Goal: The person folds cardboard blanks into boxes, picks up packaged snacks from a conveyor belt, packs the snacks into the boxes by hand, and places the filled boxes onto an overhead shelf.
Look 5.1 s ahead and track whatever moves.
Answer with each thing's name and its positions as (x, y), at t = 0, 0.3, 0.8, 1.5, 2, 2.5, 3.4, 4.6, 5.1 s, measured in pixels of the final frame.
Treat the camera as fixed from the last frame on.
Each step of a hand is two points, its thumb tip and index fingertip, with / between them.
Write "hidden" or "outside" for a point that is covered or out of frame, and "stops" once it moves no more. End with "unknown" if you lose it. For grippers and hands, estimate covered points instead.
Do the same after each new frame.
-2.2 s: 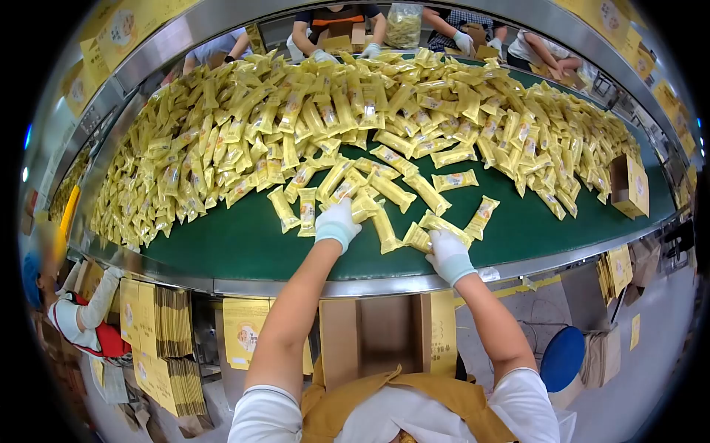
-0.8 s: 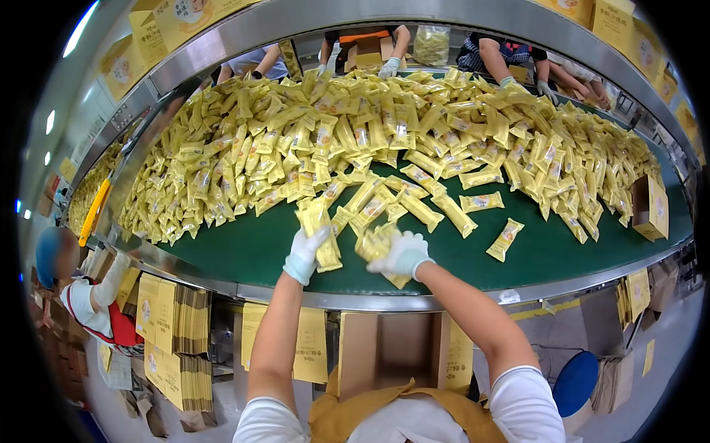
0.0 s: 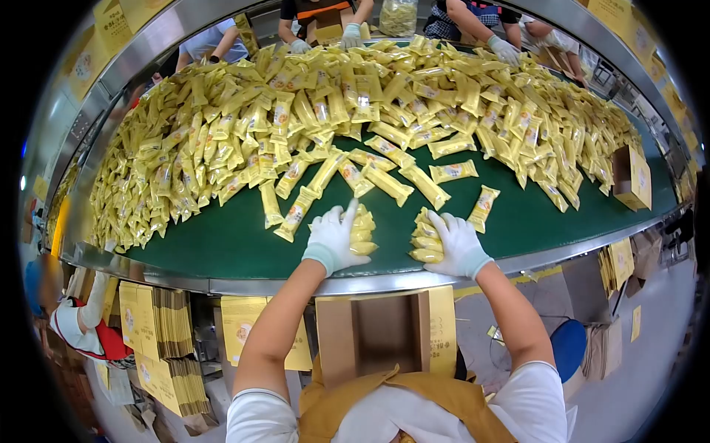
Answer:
bunch of yellow snack packets: (361, 230) (349, 231) (294, 320) (397, 333) (374, 304) (401, 309) (386, 315) stops
bunch of yellow snack packets: (427, 237) (434, 232) (373, 355) hidden hidden (378, 353) (386, 351) stops
bunch of yellow snack packets: hidden hidden hidden hidden hidden hidden hidden (344, 209) (365, 210)
bunch of yellow snack packets: hidden hidden hidden hidden hidden hidden hidden (422, 234) (396, 265)
left hand: (365, 259)/(351, 200) (358, 259)/(331, 204) (265, 371)/(303, 266) (390, 336)/(399, 312) (404, 314)/(410, 292) (387, 346)/(403, 303) (351, 184)/(334, 162) (350, 222)/(332, 208) (363, 231)/(349, 208)
right hand: (428, 265)/(432, 212) (428, 258)/(443, 212) (391, 370)/(359, 335) (379, 345)/(370, 325) (397, 338)/(395, 327) (393, 381)/(382, 349) (386, 174)/(400, 153) (439, 226)/(427, 222) (400, 254)/(396, 252)

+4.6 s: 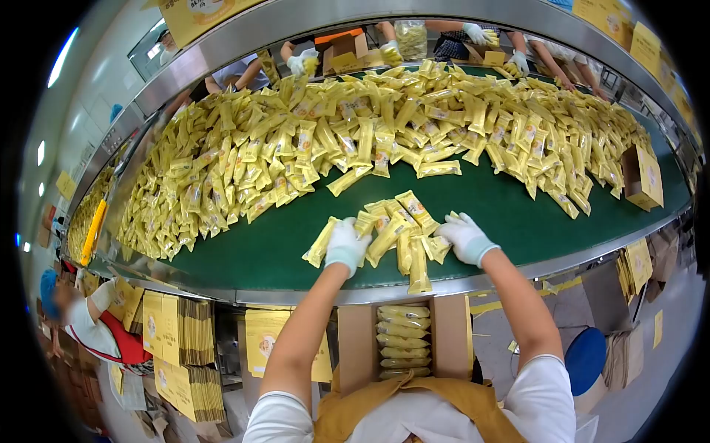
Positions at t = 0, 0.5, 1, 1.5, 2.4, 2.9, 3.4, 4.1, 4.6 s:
bunch of yellow snack packets: (364, 225) (383, 225) (384, 229) (357, 245) (329, 234) (345, 250) (309, 254) (418, 328) (403, 319)
bunch of yellow snack packets: (437, 246) (412, 274) (423, 266) (452, 250) (406, 272) (444, 253) (406, 335) (392, 374) (404, 358)
left hand: (370, 236)/(353, 224) (382, 243)/(369, 223) (382, 249)/(371, 223) (361, 263)/(353, 233) (341, 252)/(315, 224) (354, 273)/(331, 223) (329, 275)/(295, 231) (413, 346)/(417, 304) (391, 355)/(397, 332)
right hand: (453, 237)/(441, 235) (417, 264)/(412, 263) (442, 263)/(436, 259) (459, 265)/(462, 237) (427, 287)/(414, 259) (450, 275)/(449, 233) (424, 353)/(403, 297) (409, 388)/(392, 362) (418, 364)/(415, 354)

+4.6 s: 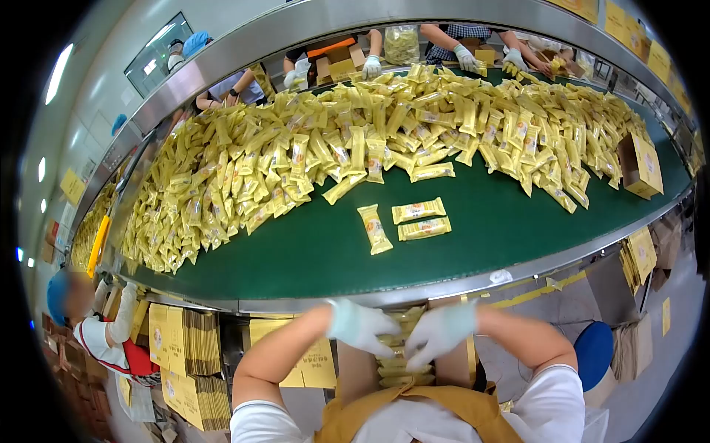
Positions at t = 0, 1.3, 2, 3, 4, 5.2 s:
open yellow cardboard box: (405, 349) (405, 349) (405, 349) (405, 349) (405, 349) (407, 313)
bunch of yellow snack packets: hidden (334, 259) (371, 256) (350, 268) (413, 344) (425, 299)
bunch of yellow snack packets: hidden (463, 238) (443, 211) (447, 246) (399, 388) (387, 339)
left hand: (387, 358)/(394, 335) (325, 276)/(322, 252) (366, 271)/(360, 253) (347, 284)/(340, 255) (407, 363)/(415, 334) (396, 372)/(375, 337)
right hand: (414, 366)/(412, 357) (473, 240)/(478, 221) (442, 231)/(455, 218) (453, 264)/(456, 224) (406, 399)/(401, 375) (461, 290)/(464, 288)

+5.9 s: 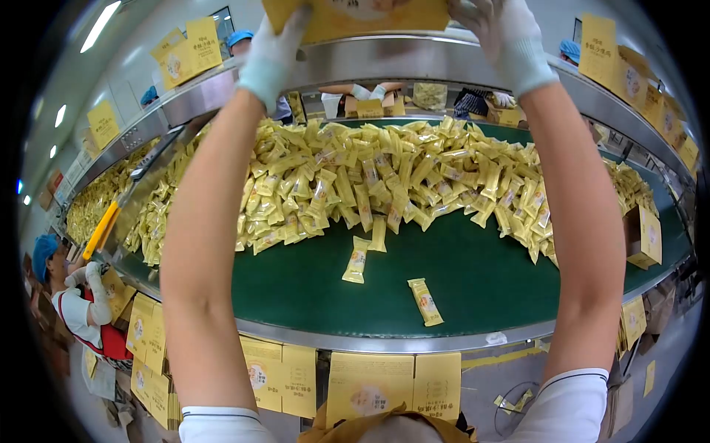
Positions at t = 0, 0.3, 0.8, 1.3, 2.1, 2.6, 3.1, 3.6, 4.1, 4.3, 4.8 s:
yellow cardboard box blank: (393, 385) (393, 385) (393, 385) (393, 385) (393, 385) (393, 385) (393, 385) (392, 391) (421, 402) (438, 400) (449, 398)
heap of yellow snack packets: (383, 172) (383, 172) (392, 180) (391, 187) (399, 227) (396, 259) (377, 273) stops
single yellow snack packet: (425, 301) (425, 301) (425, 301) (425, 301) (425, 301) (425, 301) (449, 321) (465, 321) stops
left hand: (310, 7)/(299, 15) (315, 40)/(303, 31) (372, 155)/(359, 151) (387, 162)/(374, 151) (398, 229)/(385, 206) (394, 270)/(387, 236) (377, 339)/(376, 329) (344, 377)/(321, 363) (326, 419)/(357, 405) outside outside
right hand: outside (419, 20)/(416, 15) (424, 159)/(432, 155) (418, 165)/(425, 156) (416, 228)/(423, 223) (429, 274)/(430, 244) (448, 342)/(453, 326) (445, 372)/(462, 364) (519, 380)/(514, 360) (497, 378)/(504, 356) (495, 380)/(504, 357)

